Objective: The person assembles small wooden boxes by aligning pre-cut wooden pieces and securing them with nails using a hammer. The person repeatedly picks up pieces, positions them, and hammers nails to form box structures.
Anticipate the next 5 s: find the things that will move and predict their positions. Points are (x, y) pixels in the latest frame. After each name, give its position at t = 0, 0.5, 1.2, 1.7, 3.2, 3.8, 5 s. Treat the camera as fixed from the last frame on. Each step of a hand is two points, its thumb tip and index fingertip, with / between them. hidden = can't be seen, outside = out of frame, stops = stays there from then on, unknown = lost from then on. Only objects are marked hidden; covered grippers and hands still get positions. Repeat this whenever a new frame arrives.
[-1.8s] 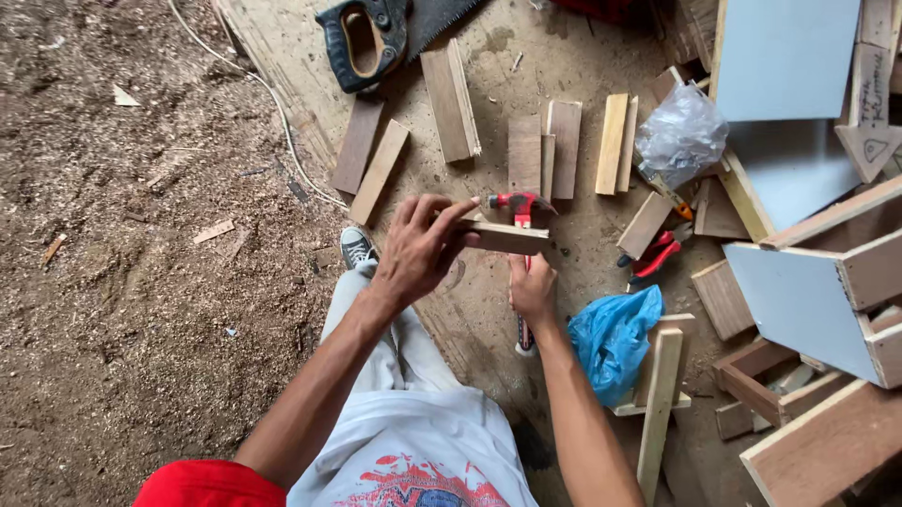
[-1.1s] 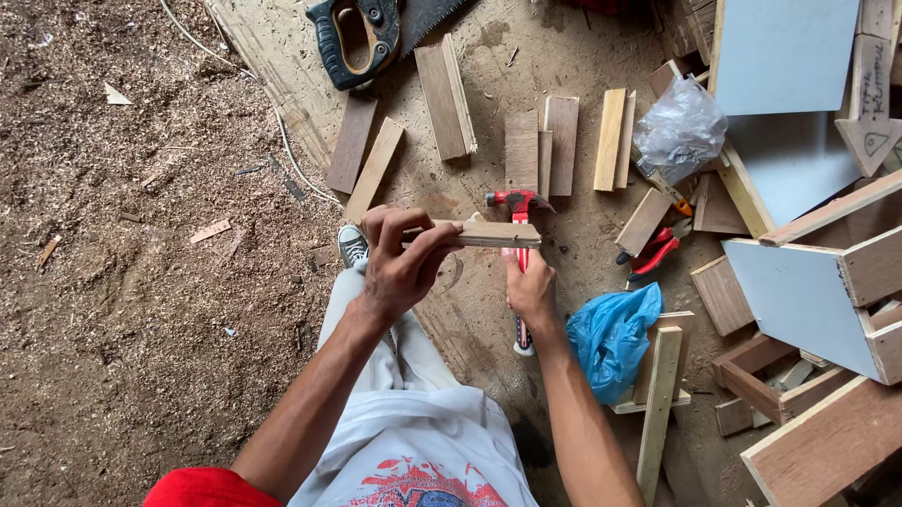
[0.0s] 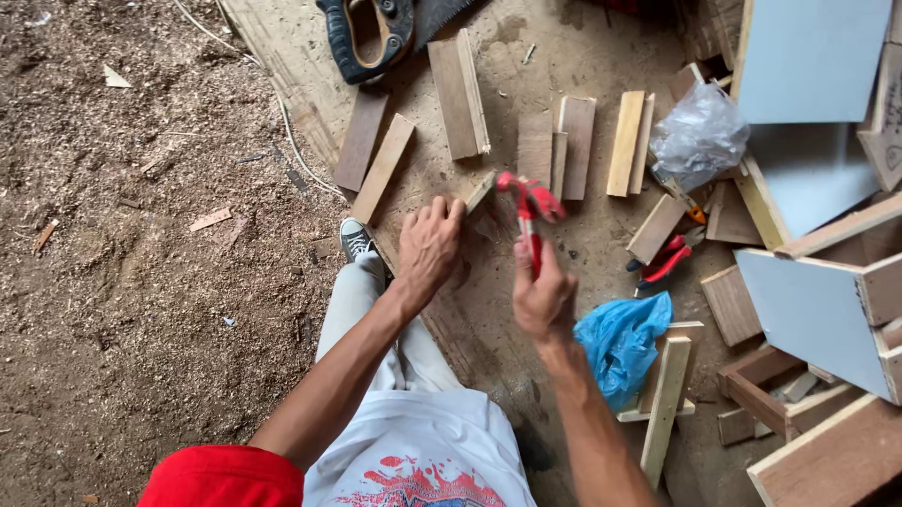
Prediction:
red claw hammer: (531, 242) (538, 209) (539, 221) (528, 277) (558, 273) (528, 266) (509, 243)
small brown plywood slat: (462, 206) (464, 203) (457, 194) (452, 164) (475, 236) (464, 208) (463, 188)
left hand: (446, 224)/(452, 204) (447, 230)/(455, 210) (448, 224)/(450, 205) (466, 184)/(433, 150) (484, 243)/(477, 228) (451, 228)/(456, 197) (453, 229)/(459, 189)
right hand: (523, 246)/(522, 247) (524, 221)/(540, 220) (534, 235)/(545, 239) (516, 279)/(527, 270) (549, 283)/(561, 273) (519, 273)/(527, 270) (503, 260)/(509, 249)

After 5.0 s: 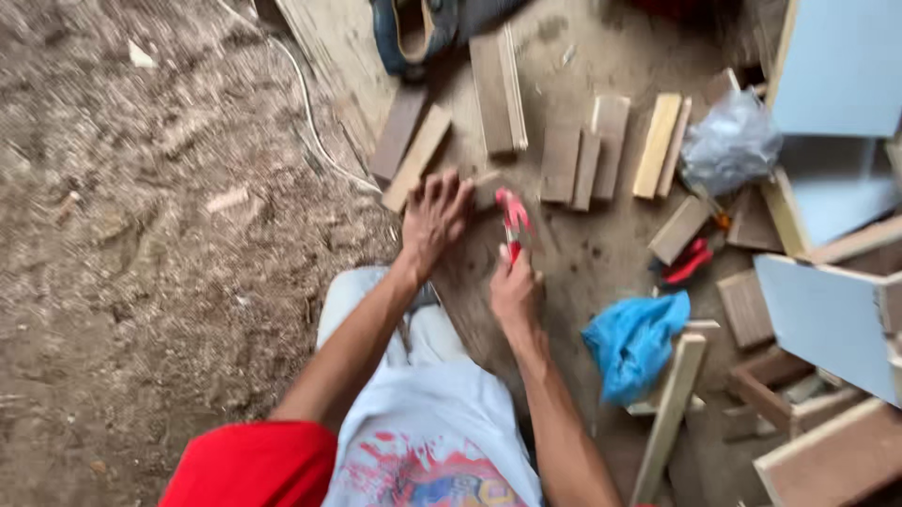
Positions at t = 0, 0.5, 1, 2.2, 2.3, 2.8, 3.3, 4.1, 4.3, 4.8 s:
red claw hammer: (514, 249) (550, 264) (574, 269) (584, 249) (583, 244) (576, 241) stops
small brown plywood slat: (472, 196) (486, 211) hidden (519, 103) (517, 101) (521, 104) (520, 100) (521, 108) (523, 94) (528, 91)
L-shaped joined plywood box section: (498, 93) (498, 93) (498, 93) (566, 40) (561, 39) (570, 35) (561, 15) (563, 25) (555, 12) hidden
small metal nail: (568, 56) (568, 56) (568, 56) (568, 56) (568, 56) (568, 56) (559, 60) (541, 65) (540, 53) (547, 56)
left hand: (460, 236)/(468, 197) (484, 224)/(478, 196) (495, 218)/(473, 187) (535, 89)/(499, 88) (533, 91)/(498, 90) (547, 98)/(503, 91) (545, 100)/(502, 94) (538, 106)/(505, 106) (540, 97)/(504, 91) (544, 77)/(508, 79)
right hand: (508, 266)/(514, 256) (542, 259)/(538, 281) (569, 263)/(561, 284) (566, 251)/(558, 273) (562, 249)/(558, 267) (605, 82)/(609, 89) (582, 77)/(584, 75) (542, 58)/(538, 54) (546, 50)/(544, 42) (549, 49)/(547, 39)

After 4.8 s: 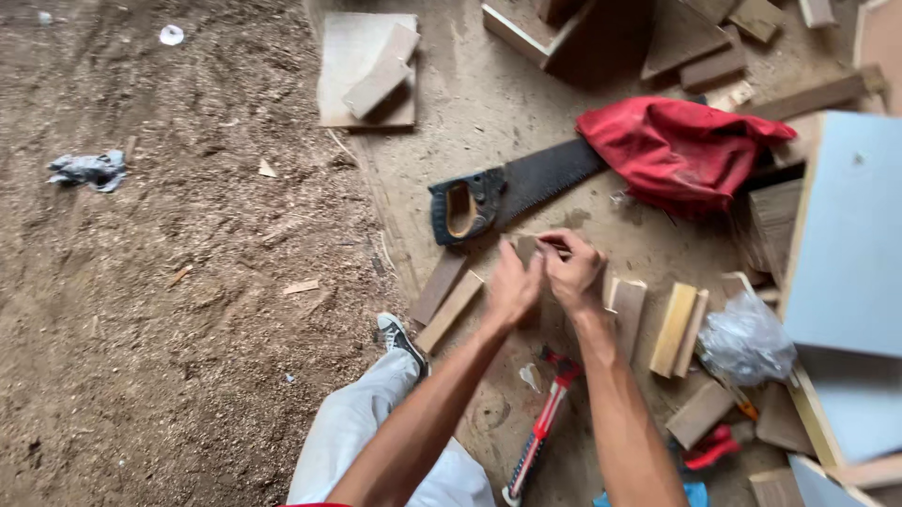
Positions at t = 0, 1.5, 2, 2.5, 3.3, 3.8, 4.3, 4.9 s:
red claw hammer: (545, 415) (545, 415) (545, 415) (545, 415) (531, 398) (569, 272) (555, 273) (561, 264)
small brown plywood slat: (524, 258) (520, 279) (515, 278) (512, 280) stops
small metal nail: (538, 241) (526, 229) (523, 229) stops
left hand: (539, 251)/(511, 242) (526, 242)/(514, 225) (523, 243)/(515, 224) (518, 244)/(520, 232) (520, 240)/(522, 233) (514, 239)/(515, 232) stops
right hand: (541, 236)/(540, 228) (538, 235)/(533, 226) (531, 235)/(526, 226) (526, 238)/(526, 227) (524, 384)/(539, 394) (556, 279)/(566, 256) (541, 277)/(549, 256) (549, 266)/(554, 253)

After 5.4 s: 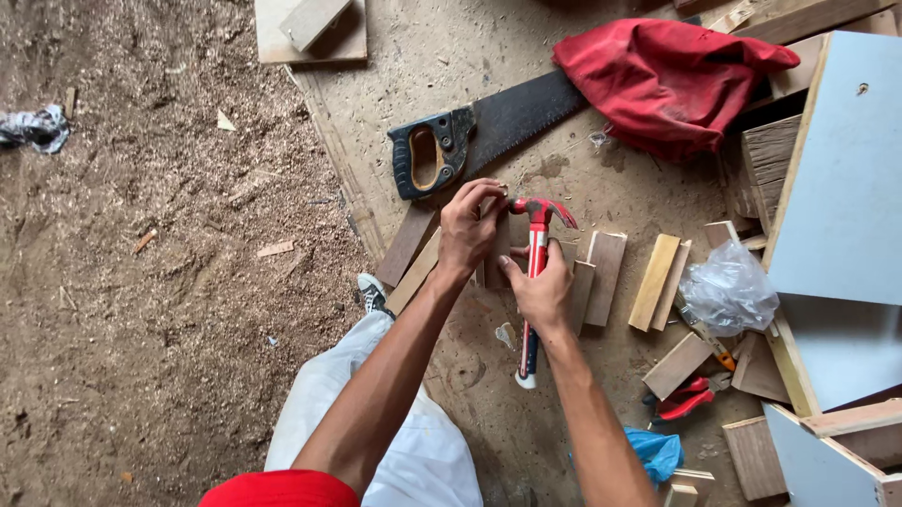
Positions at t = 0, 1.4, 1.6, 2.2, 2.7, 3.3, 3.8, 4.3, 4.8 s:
red claw hammer: (536, 268) (550, 232) (547, 230) (553, 222) (557, 228) (560, 227) (542, 237) (538, 232) (549, 228)
left hand: (502, 201)/(499, 192) (506, 216)/(488, 206) (506, 216)/(489, 204) (506, 218)/(489, 206) (503, 218)/(489, 201) (502, 221)/(484, 200) (501, 220)/(484, 205) stops
right hand: (503, 256)/(526, 250) (535, 233)/(542, 211) (533, 228)/(538, 210) (535, 223)/(543, 212) (543, 227)/(550, 217) (536, 240)/(539, 216) (537, 249)/(540, 236) (536, 247)/(539, 234) (540, 243)/(545, 226)

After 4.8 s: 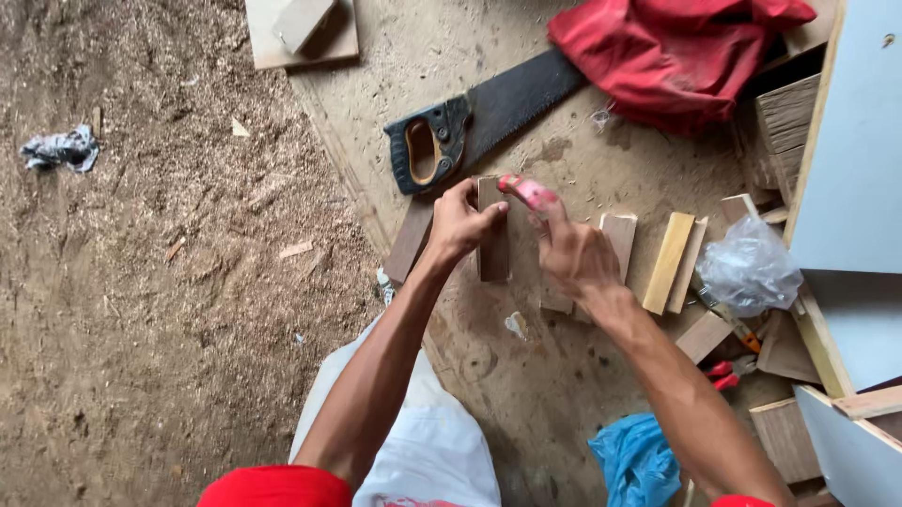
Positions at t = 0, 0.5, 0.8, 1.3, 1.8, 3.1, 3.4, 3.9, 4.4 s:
red claw hammer: (544, 214) (539, 222) (540, 219) (539, 217) (564, 208) (528, 306) (533, 306) (549, 324) (572, 353)
small brown plywood slat: (493, 231) (492, 228) (488, 230) (489, 228) (489, 231) (484, 244) (487, 252) (495, 278) (499, 292)
L-shaped joined plywood box section: (482, 238) (481, 235) (477, 237) (479, 235) (478, 238) (464, 251) (466, 259) (482, 291) (497, 299)
left hand: (501, 214)/(487, 198) (500, 216)/(485, 198) (498, 214)/(484, 195) (500, 215)/(486, 196) (500, 213)/(484, 203) (478, 249)/(470, 233) (472, 255)/(453, 236) (491, 287)/(475, 254) (505, 311)/(501, 273)
right hand: (541, 230)/(546, 211) (547, 243)/(549, 221) (538, 232)/(545, 217) (536, 229)/(543, 221) (550, 221)/(559, 215) (485, 300)/(514, 282) (486, 307)/(521, 288) (511, 322)/(535, 312) (559, 351)/(569, 356)

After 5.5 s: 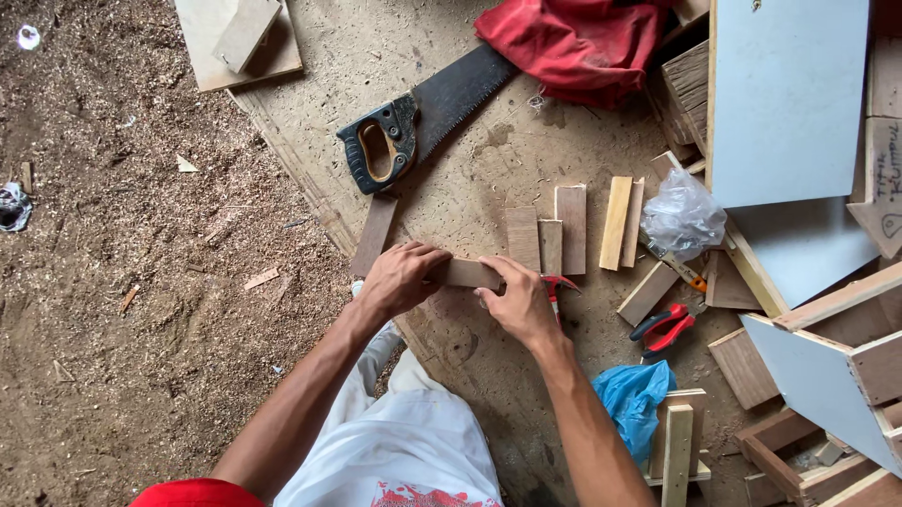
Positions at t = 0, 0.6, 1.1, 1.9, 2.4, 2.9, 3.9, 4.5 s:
small brown plywood slat: (462, 272) (460, 272) (454, 273) (454, 257) (463, 267) (454, 261) (455, 305) (435, 302)
L-shaped joined plywood box section: (462, 280) (460, 280) (455, 281) (455, 275) (462, 282) (455, 276) (462, 329) (430, 355)
left hand: (437, 286)/(448, 254) (432, 284)/(441, 243) (412, 274)/(420, 249) (426, 289)/(420, 259) (434, 292)/(426, 248) (429, 292)/(422, 246) (409, 385)/(380, 315) (413, 430)/(353, 309)
right hand: (479, 292)/(485, 258) (482, 294)/(484, 260) (478, 296)/(485, 262) (485, 294)/(491, 268) (487, 295)/(495, 264) (489, 277)/(481, 239) (489, 310)/(517, 293) (447, 349)/(484, 285)

